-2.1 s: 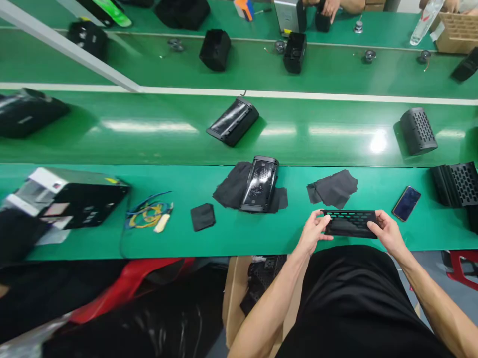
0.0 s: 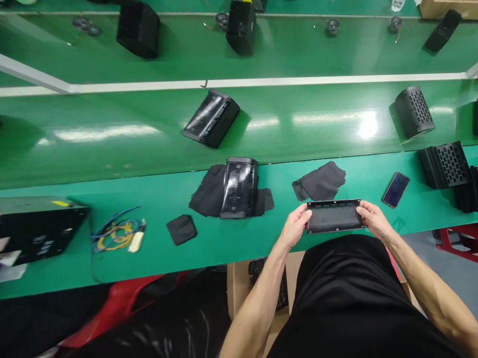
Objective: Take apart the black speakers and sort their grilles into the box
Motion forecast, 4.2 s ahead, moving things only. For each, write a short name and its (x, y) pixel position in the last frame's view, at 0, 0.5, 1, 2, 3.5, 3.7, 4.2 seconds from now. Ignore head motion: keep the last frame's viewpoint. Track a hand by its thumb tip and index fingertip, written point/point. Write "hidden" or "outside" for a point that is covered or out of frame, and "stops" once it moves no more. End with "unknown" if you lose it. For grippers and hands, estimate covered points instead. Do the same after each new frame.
cloth-lined black speaker grille: (335, 216) (335, 216) (335, 215) (335, 214) (232, 211) (242, 218) (307, 204)
black speaker body: (212, 118) (212, 118) (212, 118) (212, 118) (261, 111) (351, 127) (343, 188)
left hand: (314, 210)/(317, 205) (314, 212)/(317, 206) (315, 215)/(318, 204) (312, 216)/(317, 204) (199, 228)/(250, 203) (203, 220)/(268, 195) (293, 212)/(314, 184)
right hand: (355, 207)/(359, 212) (354, 206)/(359, 211) (355, 204)/(358, 210) (356, 201)/(356, 207) (251, 103)/(257, 109) (357, 156)/(348, 127) (337, 202)/(346, 150)

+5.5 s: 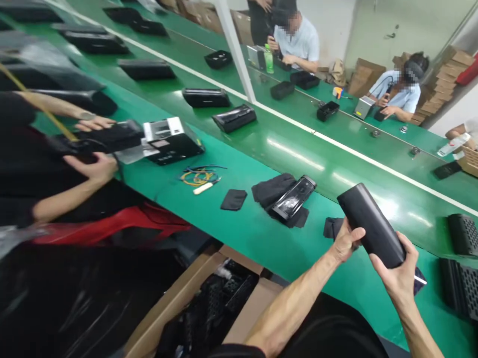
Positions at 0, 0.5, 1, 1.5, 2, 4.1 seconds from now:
black speaker body: (371, 226) (365, 236) (363, 275) (357, 292) (354, 284) hidden
left hand: (363, 233)/(363, 213) (363, 249)/(373, 230) (338, 265)/(338, 243) (338, 285)/(336, 258) (337, 269)/(334, 257) unknown
right hand: (373, 259)/(403, 239) (388, 255)/(405, 224) (382, 305)/(391, 270) (377, 320)/(380, 291) (375, 303)/(372, 288) (238, 317)/(238, 310)

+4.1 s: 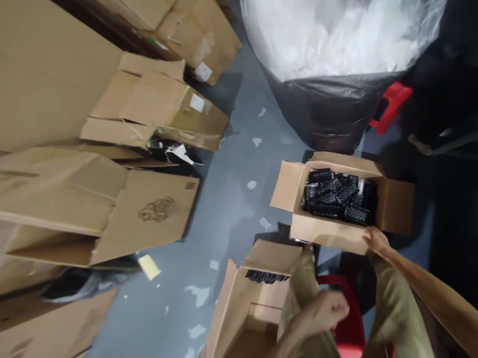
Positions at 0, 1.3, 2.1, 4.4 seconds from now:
black perforated grille: hidden (285, 206) (309, 234) (273, 209)
black perforated grille: hidden (328, 205) (311, 235) (274, 207)
right hand: (363, 232)/(365, 228) (328, 203)/(327, 200) (310, 225)/(311, 228) unknown

